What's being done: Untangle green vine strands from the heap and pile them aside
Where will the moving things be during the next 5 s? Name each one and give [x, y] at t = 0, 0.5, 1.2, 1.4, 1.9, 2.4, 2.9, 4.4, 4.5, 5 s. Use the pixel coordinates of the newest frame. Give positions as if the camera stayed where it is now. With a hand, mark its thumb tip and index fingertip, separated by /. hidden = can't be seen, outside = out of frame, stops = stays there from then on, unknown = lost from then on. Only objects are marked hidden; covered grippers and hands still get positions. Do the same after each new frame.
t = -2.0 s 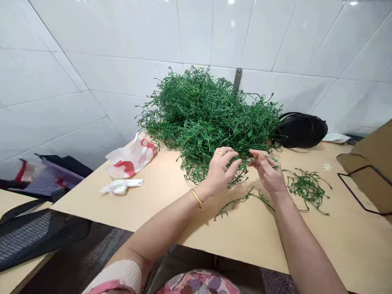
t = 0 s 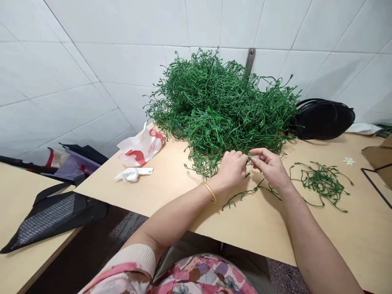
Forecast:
tangled bunch of green vine strands: [247, 163] [236, 177] [247, 165] [251, 164] [249, 162] [246, 166] [246, 169] [241, 173] stops
left hand: [244, 164]/[244, 166] [245, 166]/[240, 168] [245, 151]/[240, 158] [250, 160]/[241, 160] [246, 155]/[242, 160] [246, 163]/[242, 164] [242, 166]/[243, 163] [245, 164]/[250, 160] [244, 163]/[249, 160] [248, 163]/[248, 165]
right hand: [250, 158]/[249, 154] [265, 151]/[263, 159] [260, 155]/[263, 157] [264, 151]/[268, 156] [260, 153]/[261, 158] [255, 155]/[253, 152] [255, 161]/[256, 162] [256, 157]/[253, 158] [255, 159]/[251, 161] [249, 165]/[248, 165]

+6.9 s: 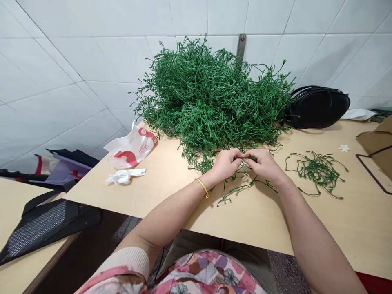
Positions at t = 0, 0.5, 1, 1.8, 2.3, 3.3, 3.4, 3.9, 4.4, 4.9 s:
tangled bunch of green vine strands: [240, 171] [237, 177] [234, 172] [236, 175] [237, 176] [233, 170] [233, 169] [234, 167] [243, 158] [245, 160]
thin green vine strand: hidden hidden hidden hidden [251, 156] [252, 154] [273, 149] [285, 159] stops
left hand: [241, 160]/[241, 162] [250, 157]/[246, 160] [246, 153]/[241, 155] [248, 157]/[242, 159] [249, 158]/[250, 159] [239, 151]/[238, 154] [238, 150]/[237, 153] [238, 144]/[238, 151] [246, 157]/[241, 158] [246, 155]/[243, 158]
right hand: [244, 159]/[241, 161] [290, 143]/[288, 140] [260, 148]/[252, 143] [252, 156]/[244, 164] [251, 154]/[253, 165] [256, 151]/[254, 157] [271, 148]/[272, 149] [241, 162]/[241, 166] [246, 159]/[246, 157] [253, 152]/[249, 153]

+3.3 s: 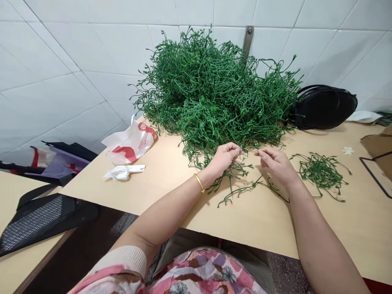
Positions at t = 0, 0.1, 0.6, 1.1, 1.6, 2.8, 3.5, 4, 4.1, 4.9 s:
tangled bunch of green vine strands: [236, 170] [235, 168] [237, 166] [247, 158] [249, 159] [249, 167] [248, 168] [247, 166] [247, 165] [245, 168]
thin green vine strand: [257, 154] [278, 149] [292, 160] stops
left hand: [243, 150]/[242, 153] [242, 149]/[240, 152] [242, 143]/[242, 151] [250, 157]/[245, 158] [251, 155]/[247, 157] [254, 160]/[247, 162] [245, 160]/[244, 163] [246, 162]/[242, 163] [245, 162]/[242, 164] [252, 159]/[240, 159]
right hand: [260, 151]/[258, 157] [276, 149]/[276, 149] [245, 162]/[245, 166] [250, 159]/[250, 157] [258, 152]/[253, 152] [248, 161]/[246, 160] [250, 160]/[250, 167] [248, 159]/[249, 166] [250, 157]/[251, 166] [249, 151]/[253, 158]

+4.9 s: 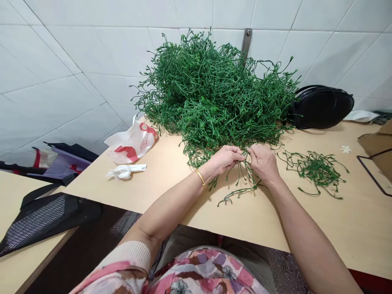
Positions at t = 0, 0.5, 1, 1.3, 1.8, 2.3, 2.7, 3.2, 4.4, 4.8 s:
long branched green vine strand: [238, 192] [238, 192] [243, 185] [249, 192] [247, 195] [247, 195] [247, 195] [247, 195] [247, 197] [260, 211]
left hand: [250, 158]/[238, 157] [241, 156]/[237, 156] [247, 159]/[236, 157] [241, 155]/[235, 155] [245, 155]/[236, 156] [245, 154]/[237, 155] [245, 153]/[236, 154] [247, 156]/[239, 157] [246, 159]/[239, 158] [239, 158]/[237, 154]
right hand: [248, 150]/[251, 157] [247, 155]/[249, 163] [252, 157]/[249, 157] [264, 147]/[261, 153] [253, 150]/[248, 153] [251, 154]/[246, 153] [257, 151]/[254, 150] [247, 155]/[247, 151] [247, 150]/[248, 155] [257, 142]/[257, 151]

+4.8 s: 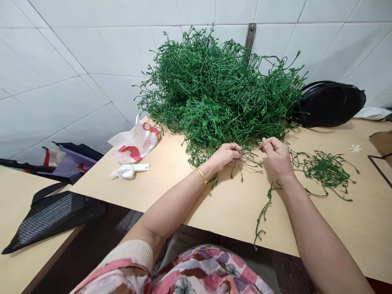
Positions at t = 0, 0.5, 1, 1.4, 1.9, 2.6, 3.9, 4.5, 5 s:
tangled bunch of green vine strands: [245, 159] [241, 162] [242, 162] [243, 160] [241, 154] [240, 156] [242, 157] [239, 161] [235, 162]
left hand: [242, 158]/[241, 154] [243, 161]/[243, 153] [246, 159]/[244, 159] [239, 156]/[241, 153] [237, 149]/[236, 148] [239, 157]/[237, 153] [241, 158]/[237, 159] [246, 154]/[238, 154] [243, 154]/[236, 154]
right hand: [261, 141]/[260, 151] [246, 160]/[242, 156] [247, 157]/[246, 159] [246, 157]/[243, 158] [269, 143]/[265, 148] [241, 157]/[239, 154] [246, 159]/[241, 162] [244, 148]/[248, 156] [247, 148]/[245, 155]

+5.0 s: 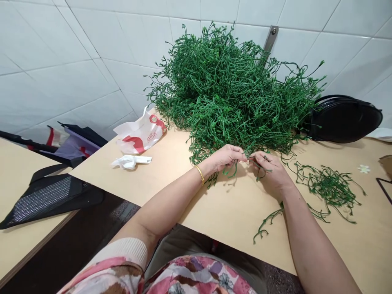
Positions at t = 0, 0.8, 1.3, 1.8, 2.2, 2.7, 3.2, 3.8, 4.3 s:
tangled bunch of green vine strands: [240, 167] [239, 165] [238, 169] [240, 166] [238, 164] [245, 168] [242, 177] [242, 168] [245, 168]
short green vine strand: [261, 167] [250, 162] [254, 158] [258, 161] [297, 165] [305, 173] stops
left hand: [250, 160]/[242, 159] [246, 158]/[240, 161] [256, 159]/[243, 160] [254, 156]/[242, 159] [250, 156]/[240, 159] [250, 160]/[243, 164] [263, 164]/[255, 165] [251, 147]/[249, 159] [252, 146]/[253, 161]
right hand: [254, 155]/[251, 161] [248, 164]/[244, 166] [254, 157]/[252, 161] [257, 161]/[254, 163] [299, 159]/[308, 154] [251, 158]/[249, 165] [274, 143]/[273, 156] [247, 157]/[247, 158] [250, 155]/[250, 158]

